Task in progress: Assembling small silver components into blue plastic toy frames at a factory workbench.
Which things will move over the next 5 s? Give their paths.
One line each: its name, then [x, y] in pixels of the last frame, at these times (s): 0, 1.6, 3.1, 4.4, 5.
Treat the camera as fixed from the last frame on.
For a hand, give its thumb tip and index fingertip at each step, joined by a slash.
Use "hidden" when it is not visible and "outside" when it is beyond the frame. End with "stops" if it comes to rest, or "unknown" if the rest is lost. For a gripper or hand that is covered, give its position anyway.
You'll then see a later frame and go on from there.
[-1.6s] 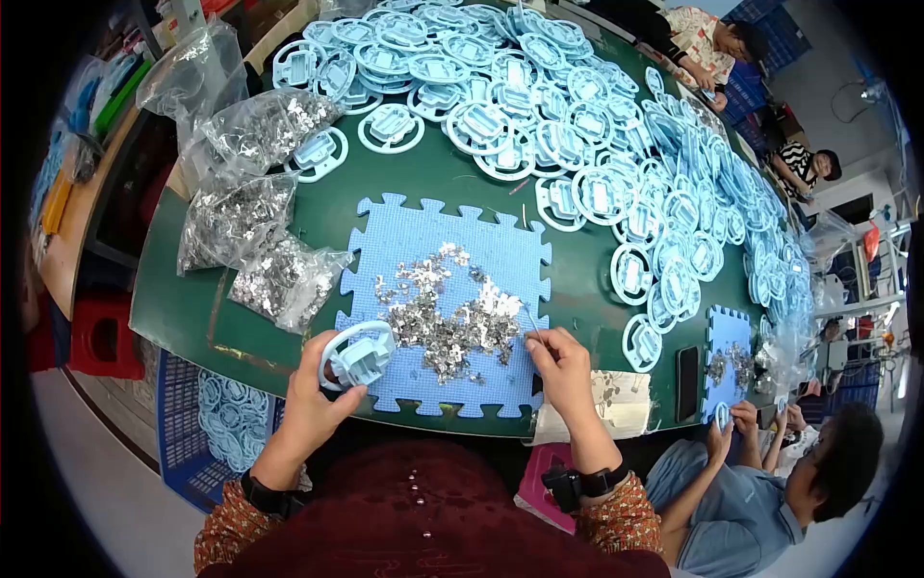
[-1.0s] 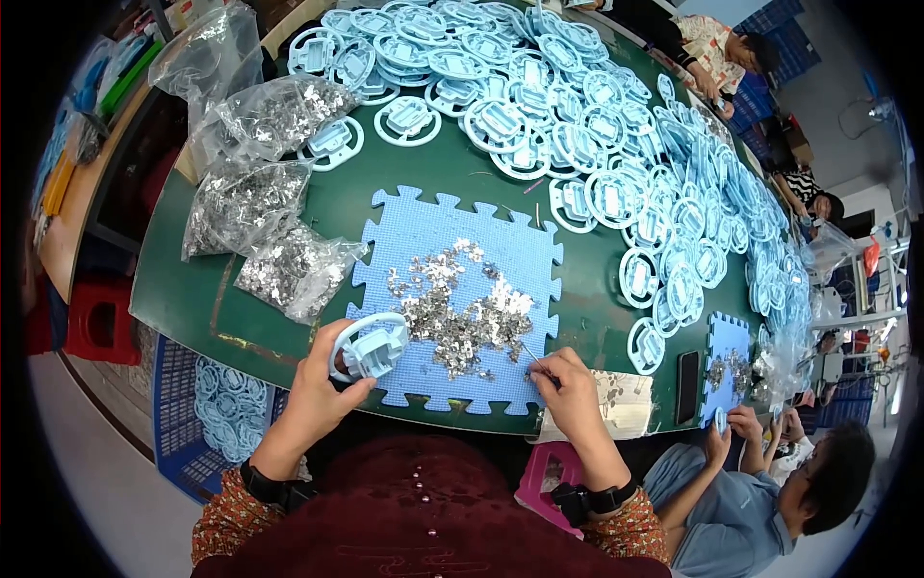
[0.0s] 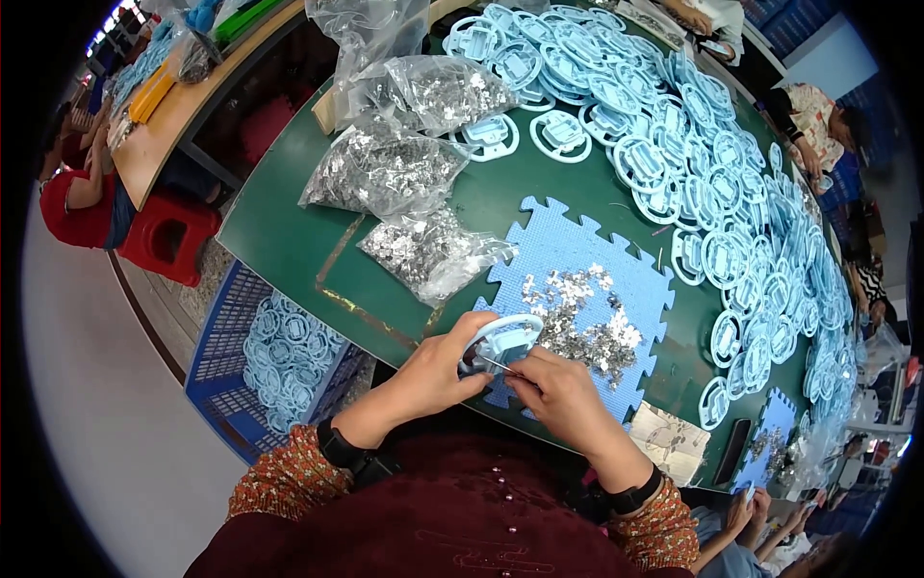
light blue round plastic toy frame: [501, 342] [319, 382] hidden hidden hidden
light blue round plastic toy frame: [689, 256] [689, 256] [492, 347] [463, 355] [477, 363]
thin metal pick tool: [501, 367] [607, 379] [565, 292] [526, 346] [519, 347]
left hand: [489, 378]/[495, 317] [313, 407]/[308, 360] [494, 347]/[485, 303] [448, 355]/[432, 314] [477, 366]/[467, 337]
right hand: [511, 384]/[512, 373] [606, 406]/[610, 385] [544, 315]/[547, 297] [506, 369]/[511, 347] [507, 365]/[512, 344]

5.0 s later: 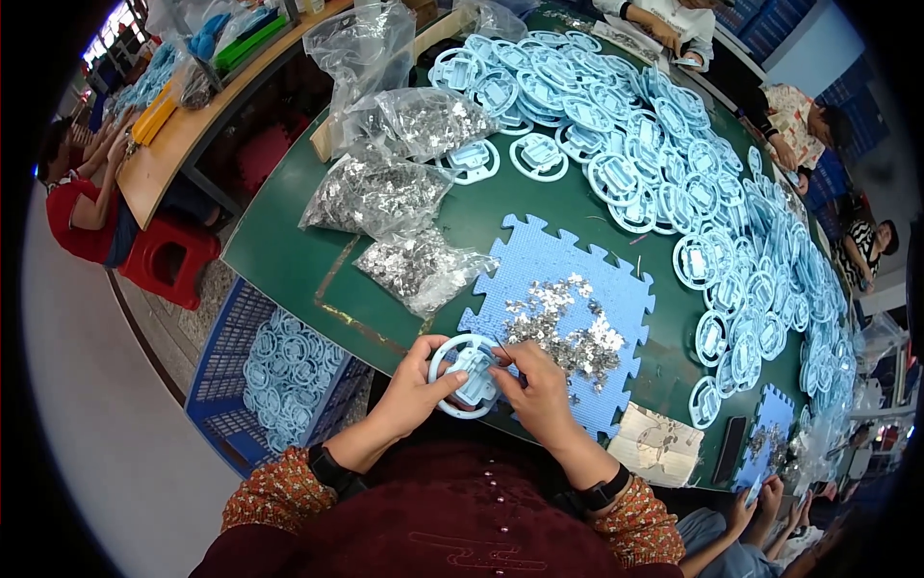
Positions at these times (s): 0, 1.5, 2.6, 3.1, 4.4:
light blue round plastic toy frame: [468, 376] [499, 376] [505, 371] [497, 378] [481, 346]
thin metal pick tool: [504, 353] [543, 345] [536, 350] hidden [488, 363]
left hand: [464, 372]/[455, 346] [502, 362]/[504, 330] [505, 377]/[507, 331] [499, 387]/[505, 344] [473, 364]/[469, 315]
right hand: [493, 371]/[496, 351] [525, 356]/[522, 347] [525, 368]/[515, 366] [517, 391]/[506, 386] [491, 382]/[488, 371]

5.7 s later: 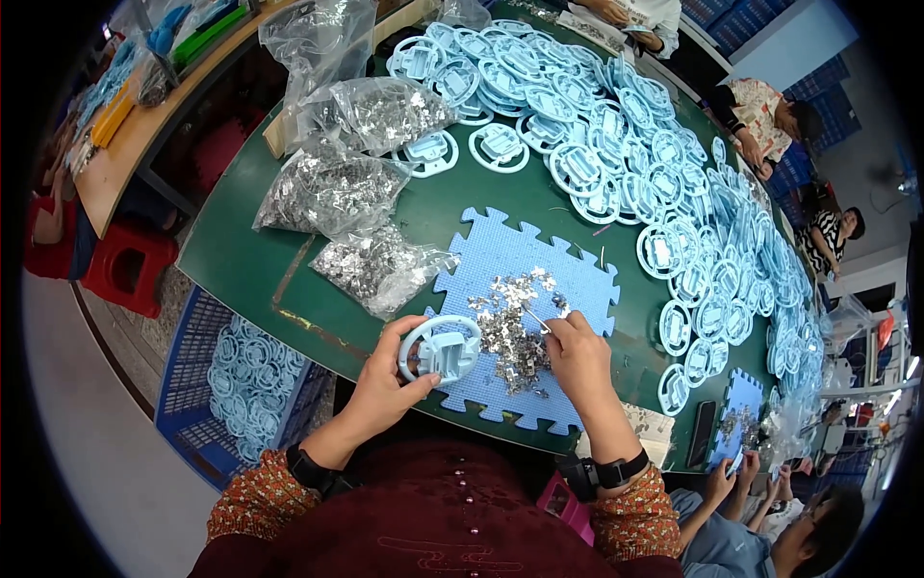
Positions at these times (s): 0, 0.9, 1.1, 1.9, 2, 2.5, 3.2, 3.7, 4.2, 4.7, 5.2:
thin metal pick tool: [539, 321] [522, 344] [515, 346] [515, 350] [494, 349] [485, 358] [488, 357] [480, 359] [471, 385] [468, 380] [463, 389]
left hand: [437, 379]/[422, 319] [435, 379]/[421, 322] [438, 377]/[425, 320] [445, 378]/[426, 325] [444, 377]/[426, 325] [444, 379]/[429, 329] [448, 385]/[434, 335] [448, 385]/[433, 331] [453, 394]/[440, 342] [452, 392]/[436, 337] [452, 392]/[434, 337]
right hand: [546, 338]/[545, 331] [526, 360]/[529, 354] [520, 363]/[527, 358] [508, 360]/[517, 357] [484, 367]/[490, 365] [464, 377]/[475, 368] [462, 373]/[479, 366] [493, 380]/[492, 359] [501, 419]/[486, 392] [491, 416]/[477, 389] [488, 419]/[473, 395]

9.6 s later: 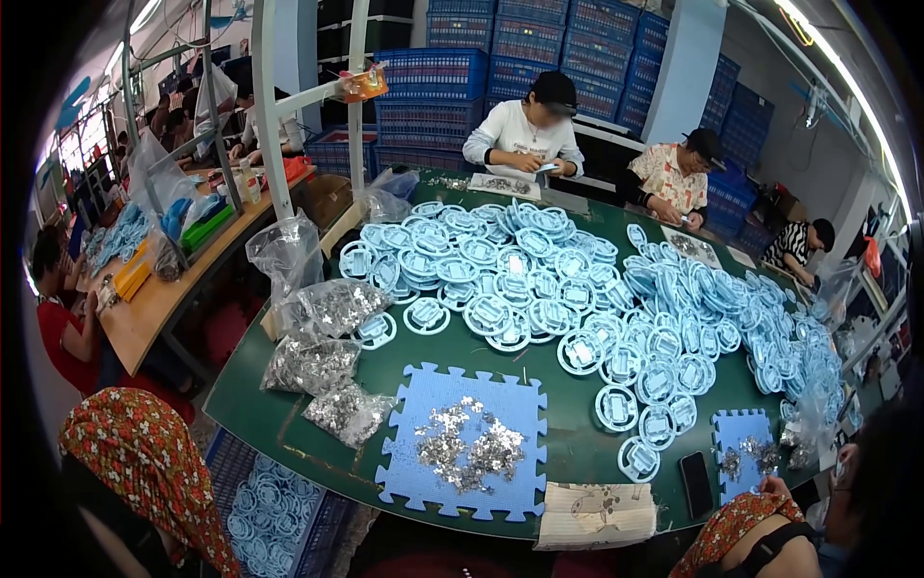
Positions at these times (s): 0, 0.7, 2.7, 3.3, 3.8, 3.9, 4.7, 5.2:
light blue round plastic toy frame: [426, 315] [426, 315] [426, 315] [431, 320] [421, 351] [437, 401] [431, 456] [442, 487]
thin metal pick tool: hidden hidden [471, 395] [490, 399] [527, 396] [521, 410] [472, 460] [450, 463]
left hand: [148, 536]/[81, 444] [151, 495]/[112, 401] [404, 384]/[405, 367] [436, 323]/[413, 308] [431, 364]/[418, 327] [429, 405]/[426, 376] [428, 457]/[440, 442] [437, 473]/[453, 466]
right hand: [768, 470]/[767, 468] [796, 472]/[794, 440] [480, 407]/[484, 404] [491, 414]/[494, 408] [498, 423]/[499, 408] [486, 433]/[484, 420] [463, 466]/[463, 452] [449, 473]/[439, 457]

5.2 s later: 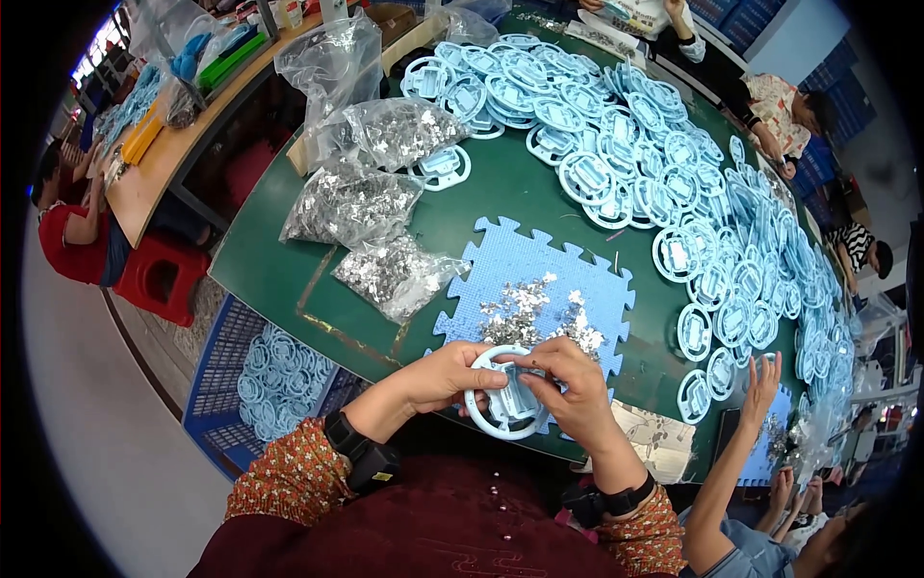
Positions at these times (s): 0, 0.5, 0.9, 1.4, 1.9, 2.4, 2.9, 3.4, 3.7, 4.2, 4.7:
light blue round plastic toy frame: [507, 393] [503, 398] [512, 391] [510, 382] [481, 409] [471, 356] [472, 356] [453, 339] stops
thin metal pick tool: [528, 368] [539, 372] [568, 354] [567, 354] [518, 389] [557, 346] [553, 287] [557, 317] [530, 467] [523, 463] [520, 313]
left hand: [506, 376]/[521, 363] [501, 382]/[519, 369] [507, 371]/[513, 349] [512, 368]/[516, 339] [473, 406]/[488, 369] [466, 366]/[474, 324] [465, 372]/[473, 325] [440, 345]/[433, 301] [386, 475]/[410, 464] [411, 429]/[413, 423] [412, 437]/[414, 430]
right hand: [523, 379]/[517, 359] [530, 379]/[524, 356] [541, 367]/[535, 359] [540, 366]/[534, 353] [493, 411]/[478, 404] [541, 356]/[544, 342] [550, 303]/[556, 297] [542, 337]/[546, 328] [541, 503]/[523, 488] [543, 468]/[548, 464] [521, 331]/[526, 324]

